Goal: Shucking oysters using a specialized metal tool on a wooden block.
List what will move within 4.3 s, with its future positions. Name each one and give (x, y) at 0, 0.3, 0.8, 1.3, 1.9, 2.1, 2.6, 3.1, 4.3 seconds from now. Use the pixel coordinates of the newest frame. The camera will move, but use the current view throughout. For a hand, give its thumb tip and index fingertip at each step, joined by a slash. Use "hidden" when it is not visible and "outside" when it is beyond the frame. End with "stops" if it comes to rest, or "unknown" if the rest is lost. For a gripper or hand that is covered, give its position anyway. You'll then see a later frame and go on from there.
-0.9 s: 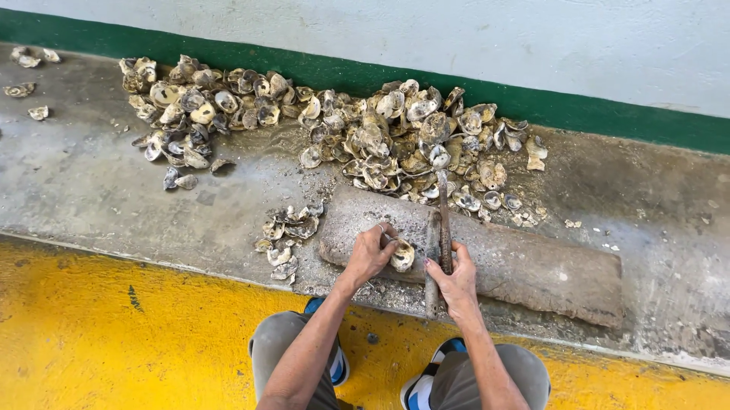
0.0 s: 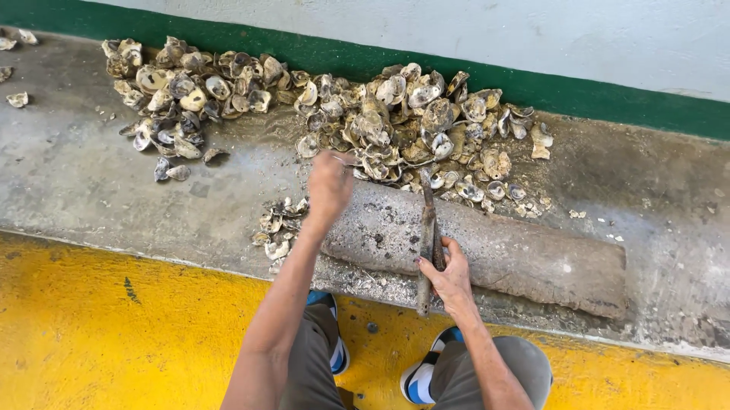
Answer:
rusty metal hammer rod: (431, 216) (442, 213) (467, 199) (424, 218) (418, 218) (415, 217) (428, 222) (425, 222) (450, 215)
gray metal shucking tool: (425, 262) (434, 257) (458, 257) (428, 266) (422, 267) (417, 267) (397, 256) (380, 238) (381, 236)
white-gray oyster shell: hidden hidden (408, 214) (407, 235) stops
left hand: (347, 168)/(353, 159) (366, 179)/(377, 170) (397, 228)/(405, 224) (392, 250)/(403, 241) (390, 251)/(399, 237) (402, 279)/(397, 259) (394, 288)/(393, 262) (369, 253)/(367, 233) (369, 249)/(368, 228)
right hand: (419, 261)/(431, 243) (427, 256)/(438, 243) (453, 256)/(462, 231) (422, 263)/(430, 246) (416, 264)/(425, 245) (412, 264)/(422, 246) (424, 258)/(433, 246) (436, 264)/(443, 233) (463, 264)/(471, 230)

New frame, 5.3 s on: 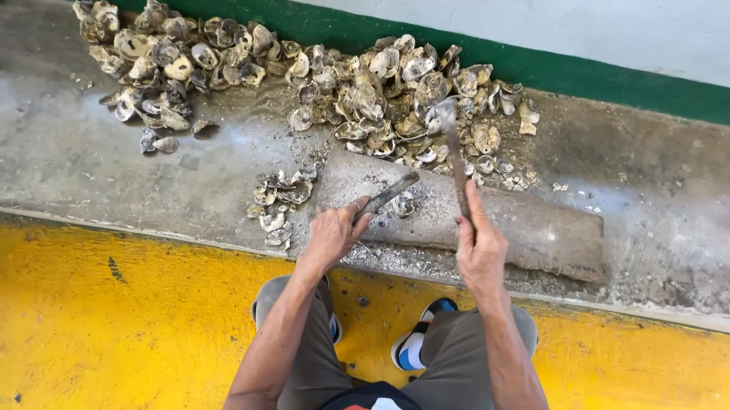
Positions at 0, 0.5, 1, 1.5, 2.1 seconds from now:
rusty metal hammer rod: (457, 165) (452, 169) (424, 186) (427, 181) (438, 183)
gray metal shucking tool: (381, 199) (380, 199) (380, 201) (421, 228) (427, 233)
left hand: (370, 215)/(366, 197) (368, 216)/(364, 200) (370, 218)/(365, 199) (420, 259)/(403, 230) (416, 212)/(399, 194)
right hand: (462, 215)/(473, 190) (457, 217)/(467, 189) (437, 224)/(441, 202) (414, 223)/(433, 204) (423, 222)/(436, 205)

